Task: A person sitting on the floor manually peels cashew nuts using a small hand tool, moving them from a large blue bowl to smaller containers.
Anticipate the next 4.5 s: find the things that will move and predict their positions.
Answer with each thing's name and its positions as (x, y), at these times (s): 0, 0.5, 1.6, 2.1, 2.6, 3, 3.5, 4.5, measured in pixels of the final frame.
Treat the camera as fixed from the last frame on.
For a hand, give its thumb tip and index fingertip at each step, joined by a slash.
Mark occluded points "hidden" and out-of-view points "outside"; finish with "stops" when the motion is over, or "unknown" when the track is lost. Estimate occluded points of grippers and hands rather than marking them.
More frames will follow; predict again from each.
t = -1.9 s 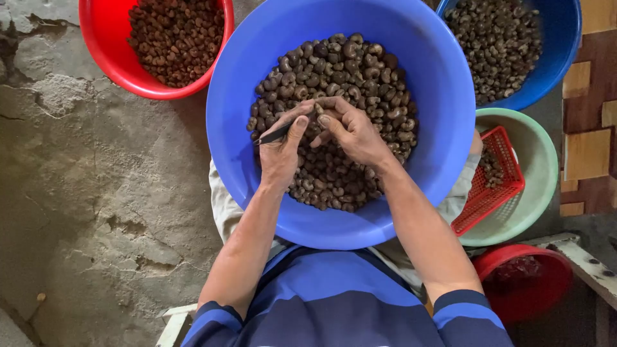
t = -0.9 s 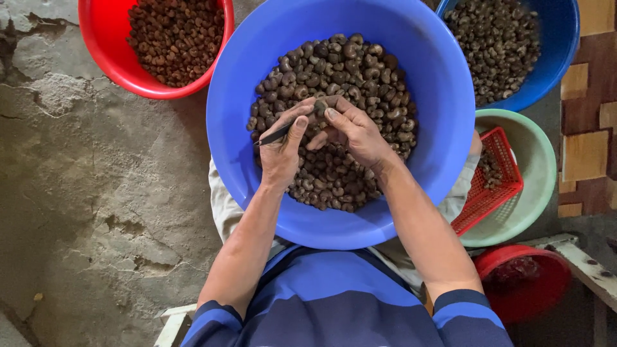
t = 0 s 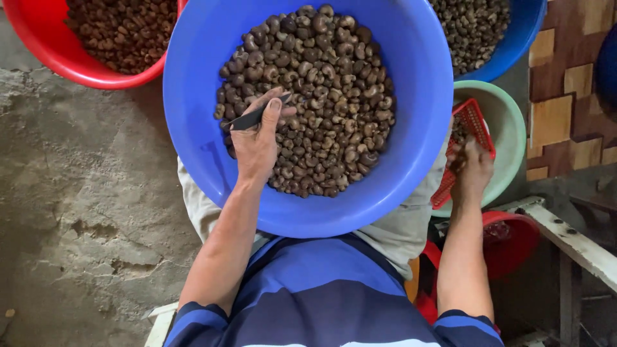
small black peeling knife: (253, 118) (253, 119) (257, 123) (258, 125) (261, 127) (258, 126) stops
left hand: (277, 105)/(277, 89) (279, 103)/(281, 88) (283, 107)/(291, 95) (284, 108)/(293, 95) (289, 111)/(296, 99) stops
right hand: (475, 141)/(469, 139) (491, 101)/(496, 87) (304, 102)/(301, 93) (303, 110)/(299, 85) (304, 110)/(299, 90) stops

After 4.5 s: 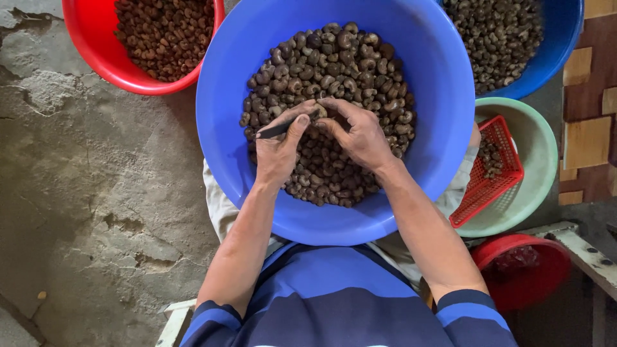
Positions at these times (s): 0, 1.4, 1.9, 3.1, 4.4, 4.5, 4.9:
small black peeling knife: (277, 129) (286, 127) (289, 127) (281, 134) stops
left hand: (304, 117)/(313, 108) (310, 119)/(316, 107) (310, 116)/(317, 104) (306, 117)/(315, 105) (314, 126)/(321, 117) (308, 122)/(317, 114) (313, 126)/(321, 117)
right hand: (320, 117)/(321, 99) (526, 123)/(520, 111) (509, 135)/(517, 128) (323, 120)/(320, 96) (322, 125)/(322, 100) stops

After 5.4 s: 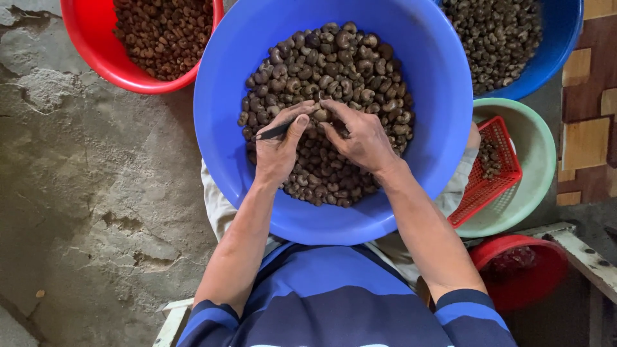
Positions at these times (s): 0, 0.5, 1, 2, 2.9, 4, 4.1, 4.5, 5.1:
small black peeling knife: (276, 131) (275, 130) (274, 132) (282, 128) (296, 126) (289, 128) (288, 129) (281, 127) (292, 131)
left hand: (302, 118)/(312, 109) (304, 118)/(314, 110) (302, 120)/(313, 106) (311, 119)/(315, 107) (315, 116)/(321, 106) (316, 119)/(327, 110) (317, 120)/(328, 113) (308, 117)/(321, 107) (320, 124)/(329, 119)
right hand: (327, 123)/(324, 101) (322, 123)/(325, 105) (323, 119)/(321, 106) (493, 104)/(492, 92) (371, 114)/(370, 108) (333, 120)/(330, 100) stops

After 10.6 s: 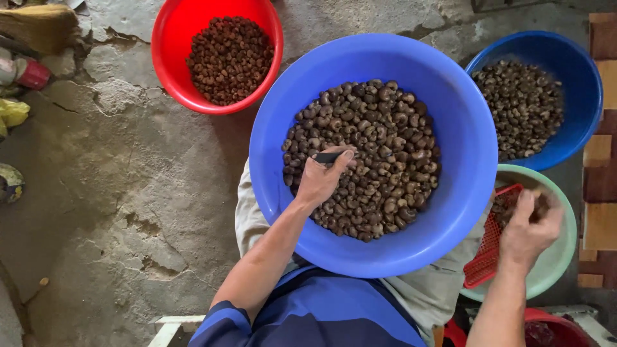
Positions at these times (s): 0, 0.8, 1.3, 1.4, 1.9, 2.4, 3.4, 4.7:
left hand: (349, 156)/(354, 149) (347, 150)/(352, 145) (351, 152)/(356, 145) (351, 152)/(356, 145) (351, 151)/(356, 146) (359, 158)/(368, 151) (359, 159)/(367, 153) (357, 159)/(366, 156)
right hand: (527, 194)/(534, 191) (358, 201)/(360, 187) (365, 190)/(361, 180) (369, 190)/(363, 180) (369, 183)/(368, 176) (374, 164)/(373, 147) (370, 165)/(369, 147) (365, 167)/(367, 148)

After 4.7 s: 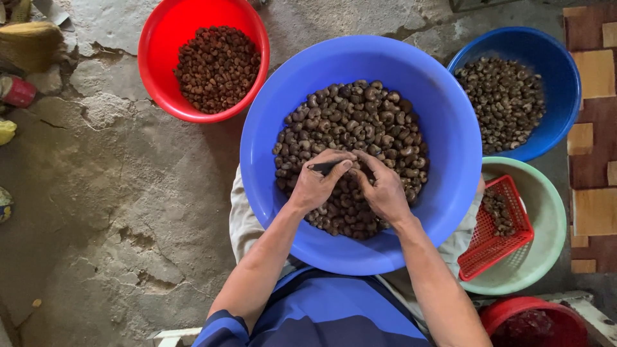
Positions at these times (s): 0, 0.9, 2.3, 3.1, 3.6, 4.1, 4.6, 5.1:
small black peeling knife: (326, 166) (322, 166) (318, 166) (318, 166) (323, 165) (325, 171) (322, 171) (311, 167)
left hand: (346, 160)/(355, 157) (346, 162)/(355, 157) (346, 161)/(355, 157) (341, 162)/(344, 154) (339, 156)/(343, 149) (340, 161)/(345, 153) stops
right hand: (354, 168)/(355, 149) (360, 165)/(357, 151) (356, 167)/(361, 156) (519, 225)/(537, 217) (362, 175)/(360, 163) (358, 177)/(363, 170) (351, 164)/(350, 154) (348, 168)/(348, 152)

